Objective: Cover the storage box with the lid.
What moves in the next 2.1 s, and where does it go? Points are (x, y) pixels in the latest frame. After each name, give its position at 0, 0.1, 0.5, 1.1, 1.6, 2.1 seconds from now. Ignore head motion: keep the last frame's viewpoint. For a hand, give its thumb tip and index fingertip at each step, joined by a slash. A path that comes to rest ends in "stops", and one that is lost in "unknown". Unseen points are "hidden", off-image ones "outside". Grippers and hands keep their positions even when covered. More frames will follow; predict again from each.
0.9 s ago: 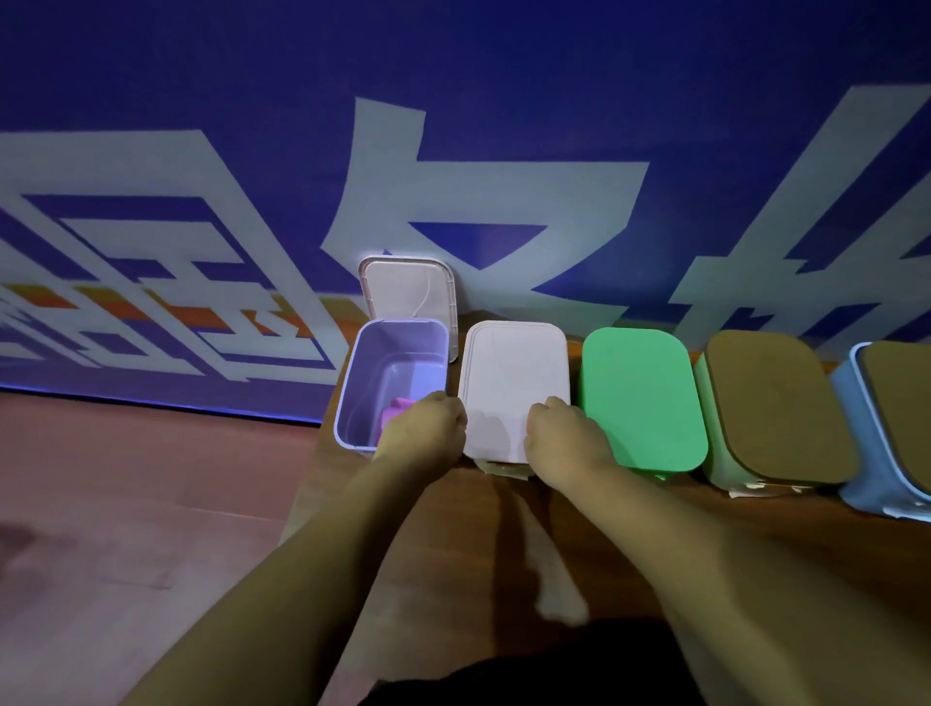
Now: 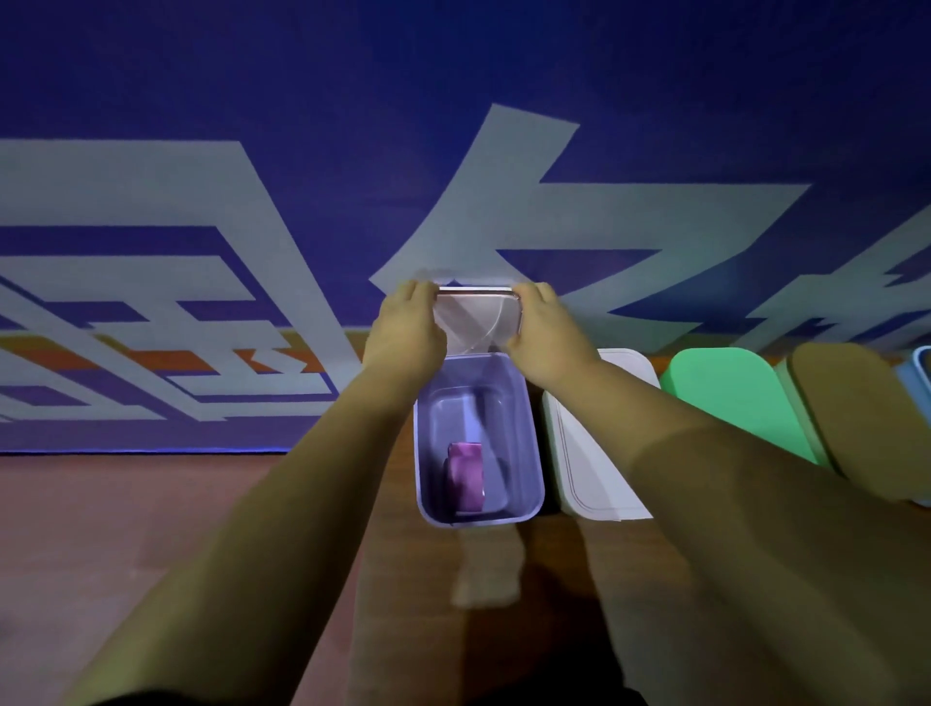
pale pink plastic lid: (476, 323) (474, 334) (474, 360) (477, 454) (484, 466) (483, 466)
left hand: (421, 326)/(434, 292) (423, 321)/(432, 291) (428, 348)/(431, 343) (438, 521)/(440, 524) (445, 539)/(443, 539) (433, 540)/(437, 527)
right hand: (512, 340)/(512, 296) (521, 336)/(516, 299) (525, 354)/(518, 351) (535, 517)/(524, 500) (545, 529)/(530, 516) (542, 529)/(532, 524)

